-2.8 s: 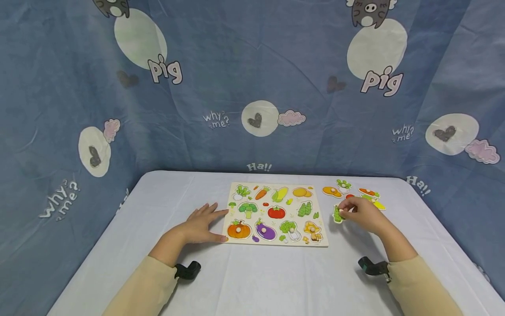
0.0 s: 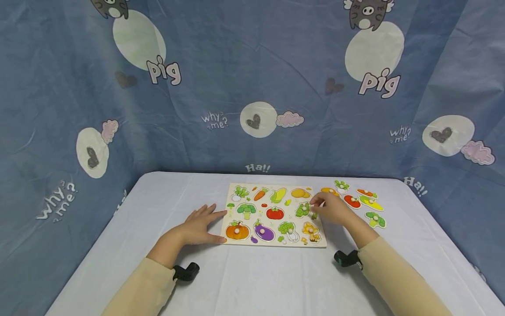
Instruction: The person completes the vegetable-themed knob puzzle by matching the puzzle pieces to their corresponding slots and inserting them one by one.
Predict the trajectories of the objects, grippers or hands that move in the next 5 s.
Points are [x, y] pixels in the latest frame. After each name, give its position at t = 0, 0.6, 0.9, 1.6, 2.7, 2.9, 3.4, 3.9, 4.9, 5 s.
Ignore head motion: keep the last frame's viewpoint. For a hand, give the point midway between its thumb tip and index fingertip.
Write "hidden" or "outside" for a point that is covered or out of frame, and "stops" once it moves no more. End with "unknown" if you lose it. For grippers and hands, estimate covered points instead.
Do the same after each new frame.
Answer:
red tomato puzzle piece: [352, 202] [352, 202] [352, 202] [352, 202] [352, 201] [351, 201] [352, 203] [341, 203] [289, 209] [286, 209]
right hand: [303, 207] [322, 204] [331, 202] [345, 197] [343, 201] [344, 201] [342, 201] [330, 203] [280, 208] [277, 208]

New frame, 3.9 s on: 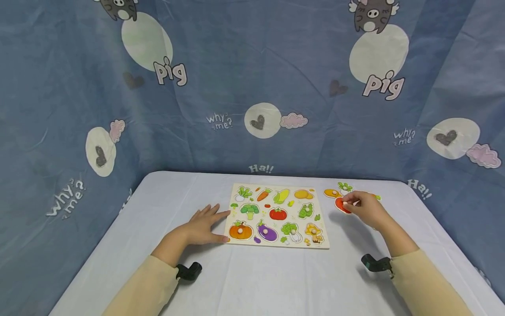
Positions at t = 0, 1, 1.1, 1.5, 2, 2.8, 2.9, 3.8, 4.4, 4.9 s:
red tomato puzzle piece: [344, 205] [292, 209] [289, 210] [280, 212] stops
right hand: [333, 204] [283, 208] [280, 209] [272, 211] [269, 212] [269, 212] [270, 211] [305, 208] [334, 207] [357, 209]

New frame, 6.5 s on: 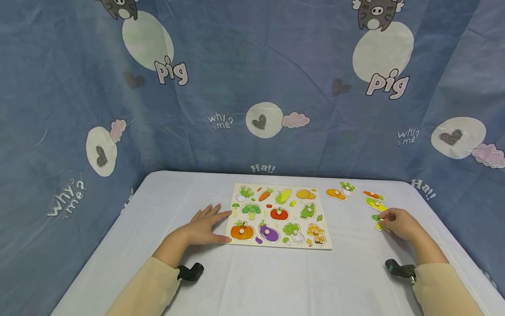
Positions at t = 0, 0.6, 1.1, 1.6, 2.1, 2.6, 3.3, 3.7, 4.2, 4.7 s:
green broccoli puzzle piece: [380, 222] [376, 219] [362, 212] [340, 208] [310, 206] [282, 207] [253, 210] stops
right hand: [371, 220] [366, 218] [351, 212] [331, 208] [302, 205] [274, 206] [246, 208] stops

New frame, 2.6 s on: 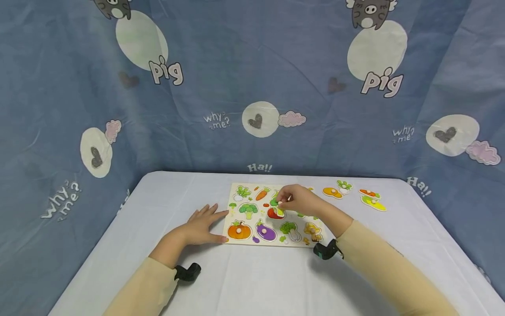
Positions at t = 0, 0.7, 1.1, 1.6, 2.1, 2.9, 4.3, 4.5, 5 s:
green broccoli puzzle piece: [279, 206] [249, 210] stops
right hand: [270, 205] [243, 207] [239, 208] [239, 210] [240, 210] [248, 203] [318, 192] [320, 191] [322, 191]

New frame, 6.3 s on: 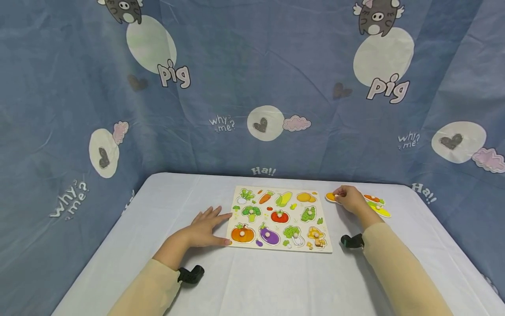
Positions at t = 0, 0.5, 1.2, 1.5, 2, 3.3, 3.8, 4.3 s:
orange-brown potato puzzle piece: [333, 197] [326, 197] [307, 196] stops
right hand: [325, 196] [317, 195] [300, 194] [296, 196] [296, 196] [302, 193] [316, 193] [335, 198]

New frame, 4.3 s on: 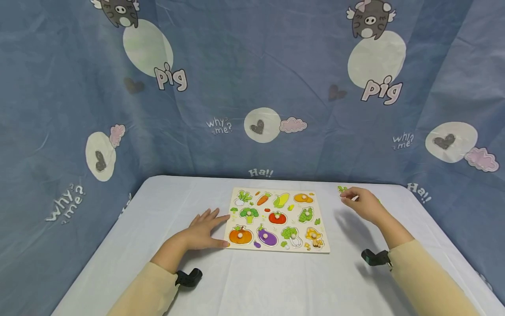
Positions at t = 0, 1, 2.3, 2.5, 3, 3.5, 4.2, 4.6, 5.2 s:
yellow corn puzzle piece: [374, 208] [371, 207] [370, 207] [369, 206] [354, 203] [332, 199] [300, 198] [286, 202] [282, 203]
right hand: [332, 198] [361, 205] [364, 207] [363, 206] [346, 202] [324, 197] [292, 197] [281, 199] [276, 201]

